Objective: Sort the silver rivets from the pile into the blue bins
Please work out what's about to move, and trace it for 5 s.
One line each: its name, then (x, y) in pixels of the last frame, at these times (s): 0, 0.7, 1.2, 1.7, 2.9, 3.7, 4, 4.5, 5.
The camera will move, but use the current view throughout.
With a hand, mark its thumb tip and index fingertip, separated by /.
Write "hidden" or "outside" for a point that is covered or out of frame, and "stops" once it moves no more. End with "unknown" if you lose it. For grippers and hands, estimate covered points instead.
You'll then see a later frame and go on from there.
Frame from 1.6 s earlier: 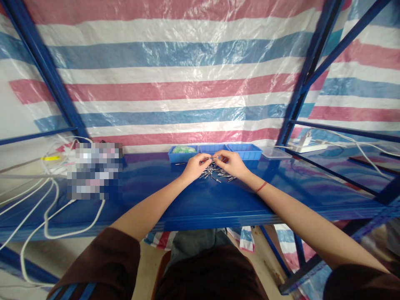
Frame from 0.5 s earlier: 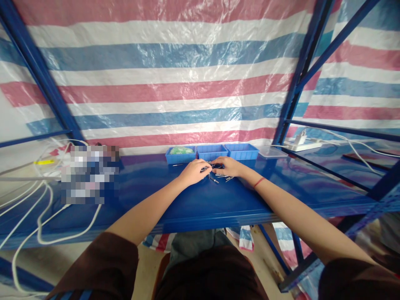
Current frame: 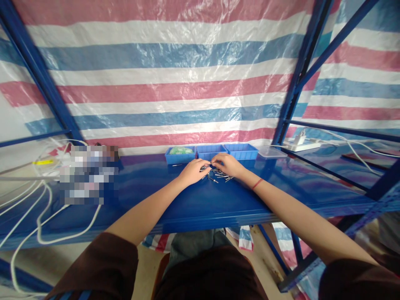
silver rivet: (211, 164) (209, 160) (209, 159) (210, 158) (209, 161) (211, 162) (210, 161) (211, 157) (232, 150)
left hand: (210, 169)/(211, 166) (207, 158)/(207, 163) (209, 161)/(211, 162) (209, 160)/(208, 157) (207, 162)/(209, 162) (211, 165)/(211, 164) (209, 162)/(209, 162) (209, 163)/(208, 155) (212, 176)/(212, 176)
right hand: (214, 164)/(212, 165) (211, 162)/(210, 158) (210, 162)/(209, 161) (212, 160)/(210, 160) (211, 163)/(210, 161) (212, 162)/(212, 162) (214, 163)/(213, 164) (215, 157)/(216, 160) (227, 150)/(229, 154)

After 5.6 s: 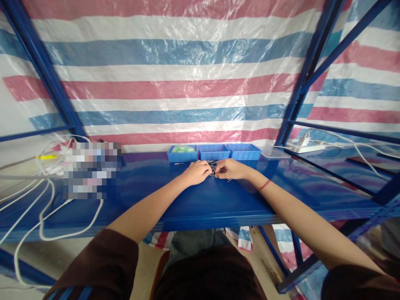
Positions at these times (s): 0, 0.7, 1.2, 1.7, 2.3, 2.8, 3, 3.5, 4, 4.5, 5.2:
silver rivet: hidden hidden hidden hidden hidden (213, 164) (212, 161) (212, 159) (213, 157) (224, 144) hidden
left hand: (212, 172)/(212, 175) (215, 165)/(214, 163) (213, 162)/(213, 161) (211, 160)/(212, 159) (215, 177)/(212, 176) (212, 168)/(211, 169) (214, 165)/(212, 163) (213, 160)/(212, 159) (211, 159)/(210, 158) (211, 161)/(211, 158) (207, 169)/(198, 164)
right hand: (218, 177)/(217, 178) (214, 164)/(214, 165) (214, 164)/(214, 166) (214, 160)/(216, 159) (240, 144)/(241, 140) (215, 166)/(212, 167) (213, 165)/(211, 165) (212, 164)/(212, 165) (215, 158)/(216, 157) (226, 148)/(223, 149) (214, 165)/(217, 159)

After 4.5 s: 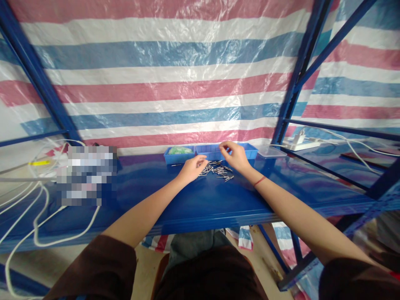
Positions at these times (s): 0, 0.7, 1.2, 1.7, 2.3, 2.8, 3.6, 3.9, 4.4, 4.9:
pile of silver rivets: (215, 170) (205, 169) (203, 170) (206, 171) (212, 173) stops
silver rivet: hidden hidden hidden hidden hidden (207, 160) (208, 159) (210, 152) hidden hidden
left hand: (208, 162)/(208, 158) (205, 170)/(196, 165) (199, 165)/(186, 162) (206, 170)/(200, 165) (204, 169)/(205, 167) (208, 163)/(209, 166) (206, 162)/(207, 162) (208, 161)/(205, 153) (212, 167)/(211, 163) (215, 180)/(211, 177)
right hand: (222, 148)/(219, 149) (211, 165)/(214, 159) (209, 168)/(210, 163) (207, 170)/(205, 163) (212, 164)/(210, 166) (208, 161)/(207, 162) (209, 160)/(208, 160) (215, 155)/(215, 158) (223, 153)/(223, 160) (218, 166)/(221, 166)

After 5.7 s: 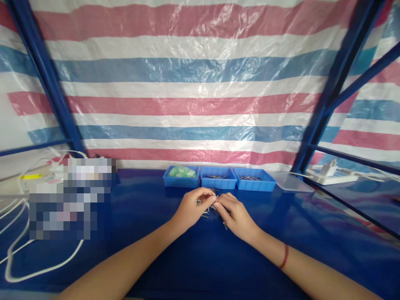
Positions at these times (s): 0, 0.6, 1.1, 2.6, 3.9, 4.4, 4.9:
right hand: (215, 203)/(214, 210) (217, 198)/(213, 196) (249, 172)/(251, 169) (209, 192)/(209, 187) (226, 193)/(225, 194) (218, 197)/(215, 199) (211, 193)/(209, 191)

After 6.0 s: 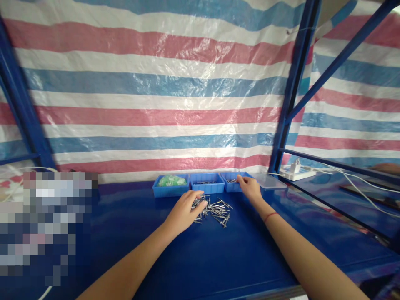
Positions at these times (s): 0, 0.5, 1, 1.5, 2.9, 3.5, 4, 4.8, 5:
left hand: (204, 202)/(205, 194) (205, 213)/(203, 202) (207, 214)/(204, 199) (203, 197)/(203, 196) (202, 204)/(205, 200) (201, 205)/(204, 202) (204, 200)/(204, 199) (201, 196)/(201, 195) (200, 195)/(200, 194)
right hand: (238, 175)/(237, 184) (218, 205)/(217, 198) (216, 201)/(214, 204) (207, 196)/(206, 200) (230, 184)/(227, 182) (215, 202)/(213, 204) (205, 199)/(204, 200) (207, 195)/(206, 193) (207, 194)/(207, 191)

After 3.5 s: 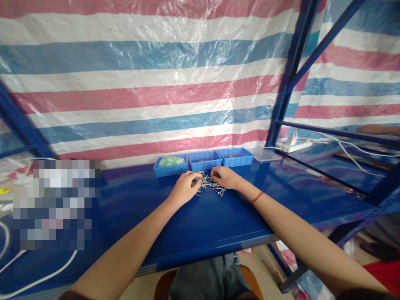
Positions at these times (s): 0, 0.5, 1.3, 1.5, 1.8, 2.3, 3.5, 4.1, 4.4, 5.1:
silver rivet: hidden (203, 172) (202, 169) (202, 168) (218, 151) hidden hidden hidden hidden hidden
silver rivet: hidden hidden hidden hidden hidden hidden (203, 173) (229, 146) hidden hidden
left hand: (200, 181)/(203, 178) (202, 175)/(202, 175) (199, 172)/(199, 171) (198, 171)/(198, 171) (201, 176)/(199, 168) (200, 178)/(202, 174) (200, 173)/(201, 174) (199, 174)/(198, 168) (199, 175)/(200, 171) (202, 178)/(202, 175)
right hand: (213, 177)/(212, 179) (203, 175)/(202, 175) (204, 171)/(203, 169) (204, 170)/(204, 167) (221, 153)/(220, 153) (219, 172)/(216, 173) (204, 176)/(202, 177) (231, 149)/(229, 148) (221, 164)/(219, 165) (208, 176)/(207, 179)

